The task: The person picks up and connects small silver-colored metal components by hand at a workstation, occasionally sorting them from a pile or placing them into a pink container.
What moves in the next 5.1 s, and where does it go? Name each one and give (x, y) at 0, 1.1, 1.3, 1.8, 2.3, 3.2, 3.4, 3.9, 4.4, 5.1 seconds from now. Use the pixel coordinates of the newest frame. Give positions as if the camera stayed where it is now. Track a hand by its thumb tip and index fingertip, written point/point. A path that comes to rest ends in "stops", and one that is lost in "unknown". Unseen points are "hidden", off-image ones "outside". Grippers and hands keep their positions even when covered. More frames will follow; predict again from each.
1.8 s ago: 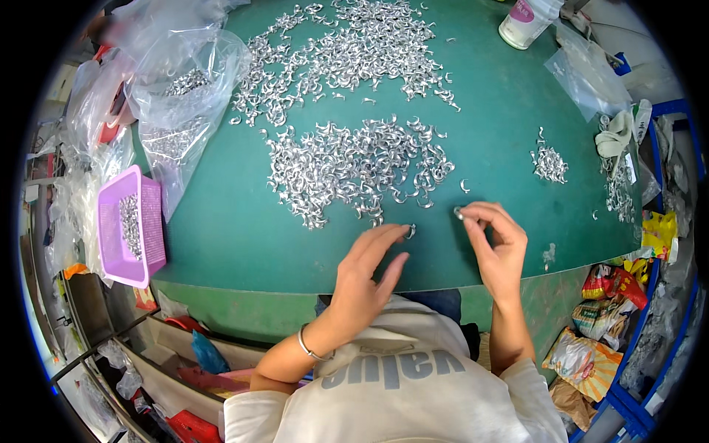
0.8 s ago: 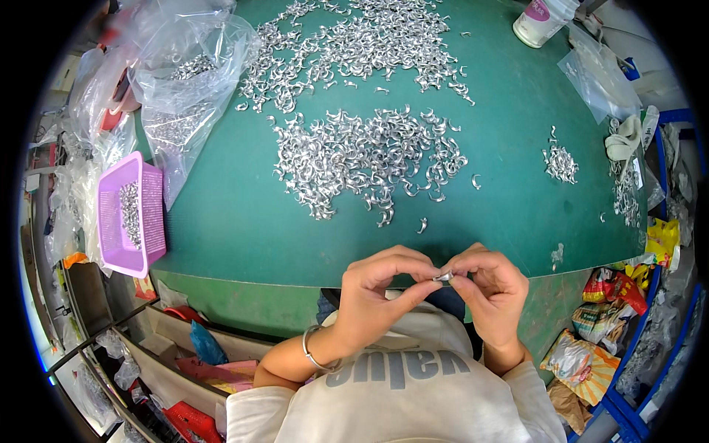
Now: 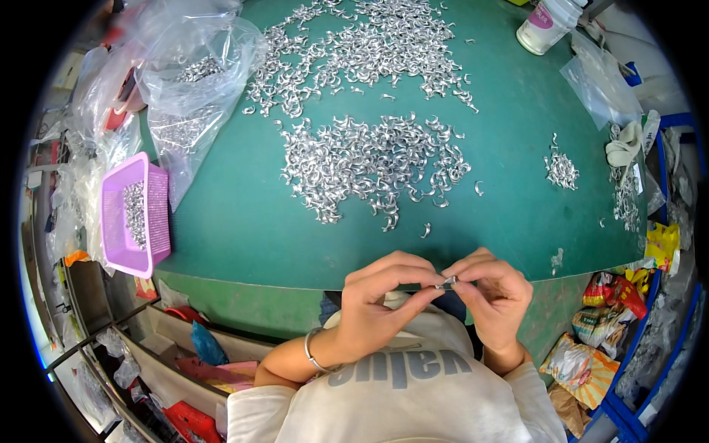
small curved silver metal piece: (445, 284) (488, 376) (499, 387) (128, 249) hidden hidden hidden hidden hidden hidden
small curved silver metal piece: (427, 230) (427, 230) (427, 230) (427, 230) (413, 255) (413, 291) (412, 289) (342, 269) (363, 278) hidden
small curved silver metal piece: hidden hidden hidden hidden hidden hidden hidden (357, 252) (351, 310) hidden
left hand: (433, 293)/(436, 279) (463, 391)/(476, 377) (477, 405)/(490, 393) (134, 268)/(133, 263) (272, 294)/(263, 268) (399, 343)/(398, 325) (390, 339)/(394, 324) (319, 297)/(321, 279) (342, 313)/(344, 297) (297, 296)/(302, 279)
right hand: (452, 285)/(458, 274) (487, 365)/(507, 372) (497, 377)/(518, 379) (497, 302)/(505, 281) (422, 303)/(416, 293) (405, 345)/(405, 335) (402, 341)/(401, 330) (371, 260)/(365, 245) (361, 315)/(350, 302) (337, 264)/(336, 258)

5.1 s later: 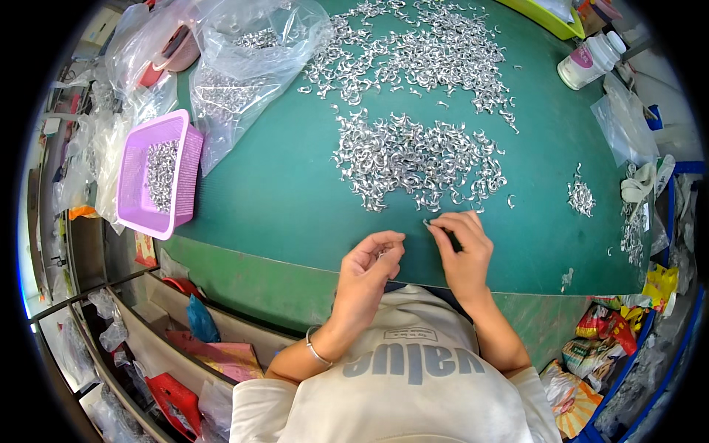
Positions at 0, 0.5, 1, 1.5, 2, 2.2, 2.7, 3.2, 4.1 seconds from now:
small curved silver metal piece: (427, 223) (436, 269) hidden hidden hidden hidden hidden hidden hidden
small curved silver metal piece: hidden hidden hidden hidden hidden (427, 200) (414, 260) (419, 271) (410, 263)
handful of silver metal pieces: (383, 251) (400, 271) hidden hidden hidden hidden (377, 260) (377, 270) (379, 264)
left hand: (398, 253)/(403, 238) (428, 277)/(431, 267) (146, 186)/(143, 187) (389, 236)/(392, 221) (399, 247)/(401, 230) (400, 250)/(404, 232) (405, 262)/(410, 250) (404, 273)/(408, 264) (404, 265)/(408, 258)
right hand: (433, 231)/(436, 223) (442, 269)/(443, 259) (444, 224)/(446, 207) (454, 217)/(458, 203) (442, 208)/(445, 199) (431, 207)/(434, 199) (422, 265)/(423, 255) (424, 269)/(429, 256) (422, 266)/(421, 261)

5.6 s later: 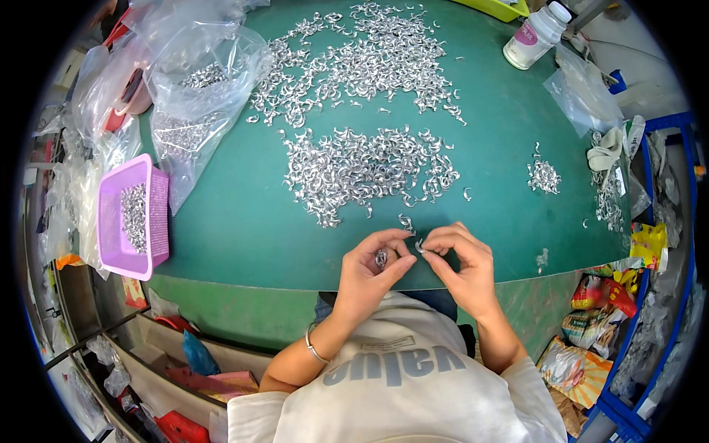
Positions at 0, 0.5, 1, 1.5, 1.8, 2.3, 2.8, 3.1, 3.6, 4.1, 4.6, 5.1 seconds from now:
small curved silver metal piece: (420, 246) (404, 273) hidden hidden hidden hidden hidden hidden hidden hidden hidden hidden
small curved silver metal piece: hidden (398, 234) (398, 234) (389, 255) (390, 266) hidden hidden hidden hidden hidden hidden hidden
small curved silver metal piece: hidden hidden hidden (386, 224) (386, 224) (386, 224) (390, 224) (397, 233) (385, 271) hidden hidden hidden
handful of silver metal pieces: (381, 258) (372, 274) (376, 279) (358, 260) (353, 271) (353, 282) (357, 262) (363, 260) (372, 259) (380, 257) (373, 271) (354, 259)
small cluster of silver metal pieces: hidden hidden hidden hidden hidden hidden hidden hidden (415, 177) (410, 201) (421, 218) (421, 218)
left hand: (408, 257)/(410, 242) (402, 280)/(399, 274) (378, 265)/(388, 267) (378, 260)/(381, 251) (379, 273)/(380, 266) (354, 270)/(364, 271) (374, 255)/(381, 248) (383, 257)/(386, 240) (381, 262)/(385, 266) (381, 247)/(390, 245) (383, 244)/(397, 246) (376, 250)/(384, 240)
right hand: (426, 253)/(430, 246) (412, 278)/(411, 259) (402, 238)/(408, 222) (395, 258)/(396, 246) (391, 269)/(395, 254) (392, 239)/(398, 222) (403, 232)/(405, 223) (408, 244)/(408, 236) (399, 263)/(398, 254) (415, 221)/(409, 206) (420, 196)/(422, 183) (407, 218)/(406, 211)

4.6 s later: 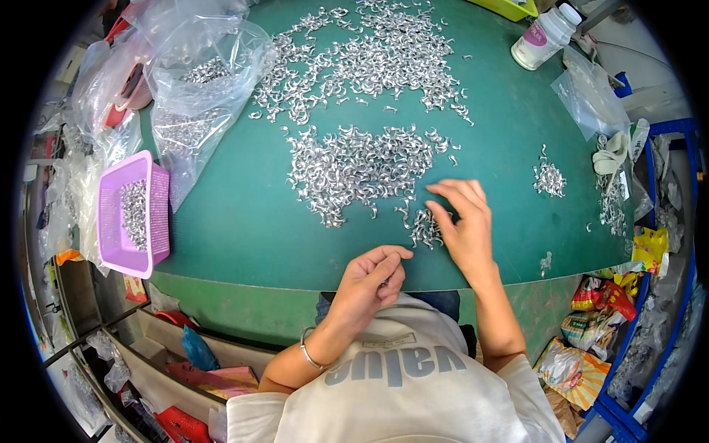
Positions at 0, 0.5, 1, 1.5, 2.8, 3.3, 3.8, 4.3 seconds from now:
small curved silver metal piece: hidden (417, 226) (405, 270) (420, 278) (566, 269) (629, 236) hidden hidden
small curved silver metal piece: (472, 200) (472, 200) (472, 200) (472, 200) (472, 200) (472, 200) (472, 202) (450, 260)
handful of silver metal pieces: (384, 282) (365, 270) (372, 277) (388, 278) (550, 273) (524, 263) (497, 254) (470, 245)
left hand: (395, 256)/(409, 257) (388, 262)/(396, 250) (401, 276)/(403, 267) (404, 275)/(412, 276) (559, 276)/(562, 262) (548, 259)/(553, 242) (503, 235)/(509, 223) (496, 249)/(496, 240)
right hand: (434, 204)/(437, 191) (420, 228)/(419, 220) (413, 273)/(410, 263) (423, 282)/(421, 273) (574, 265)/(575, 259) (630, 239)/(630, 240) (541, 211)/(547, 198) (500, 249)/(500, 239)

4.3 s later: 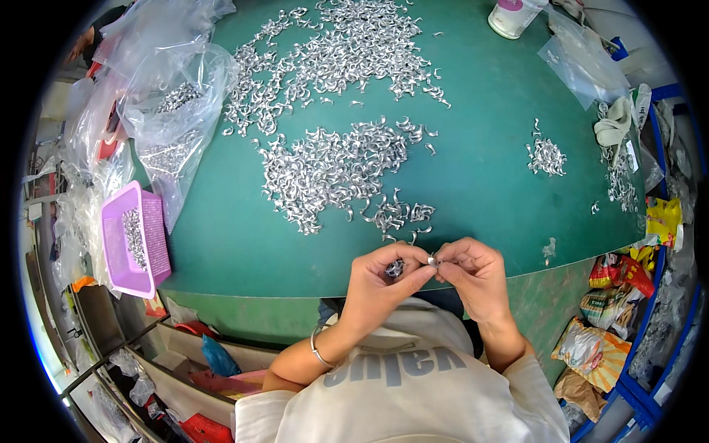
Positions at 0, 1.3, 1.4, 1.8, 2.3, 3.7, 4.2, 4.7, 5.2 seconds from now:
small curved silver metal piece: hidden (422, 254) (418, 266) (397, 290) hidden hidden hidden hidden hidden
small curved silver metal piece: hidden hidden (407, 243) (407, 243) (409, 252) (390, 312) (390, 318) (384, 320) hidden
handful of silver metal pieces: (394, 268) (378, 267) (382, 274) (384, 294) (370, 301) (358, 305) (364, 307) (354, 311) (244, 300)
left hand: (430, 270)/(430, 260) (404, 270)/(408, 252) (410, 275)/(413, 257) (392, 276)/(403, 284) (375, 278)/(391, 282) (383, 313)/(387, 306) (383, 312)/(394, 309) (379, 318)/(384, 310) (269, 293)/(283, 278)
right hand: (439, 268)/(438, 256) (431, 259)/(429, 253) (427, 269)/(425, 263) (430, 275)/(431, 265) (415, 255)/(417, 247) (398, 311)/(397, 303) (393, 317)/(401, 307) (390, 319)/(395, 308) (291, 34)/(299, 32)

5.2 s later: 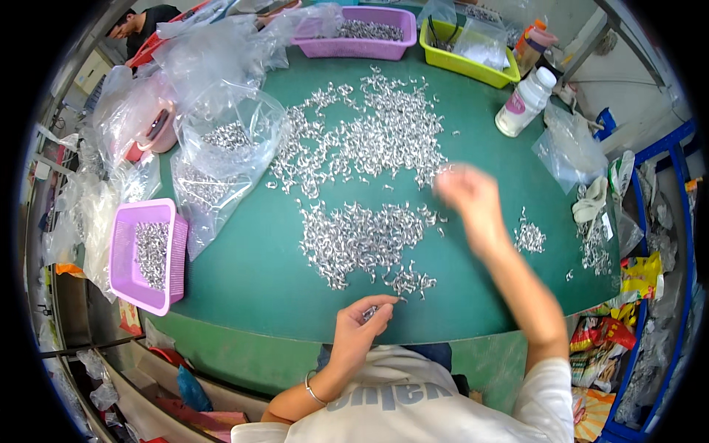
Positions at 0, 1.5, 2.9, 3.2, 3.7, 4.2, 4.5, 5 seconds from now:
small curved silver metal piece: hidden (449, 204) (422, 300) (412, 296) (299, 273) stops
small curved silver metal piece: hidden hidden (438, 258) (438, 258) (451, 262) (428, 307) (424, 315) (424, 316)
handful of silver metal pieces: (369, 313) (414, 296) (397, 310) (384, 305) (281, 295) (400, 315) (396, 318) (396, 318)
left hand: (394, 308)/(399, 301) (419, 280)/(430, 284) (416, 314)/(420, 306) (401, 304)/(402, 297) (291, 276)/(287, 272) (423, 315)/(424, 302) (420, 319)/(421, 310) (420, 319)/(421, 314)
right hand: (443, 180)/(441, 175) (448, 218)/(450, 214) (427, 313)/(427, 302) (435, 304)/(436, 292) (458, 265)/(458, 259) (430, 313)/(429, 306) stops

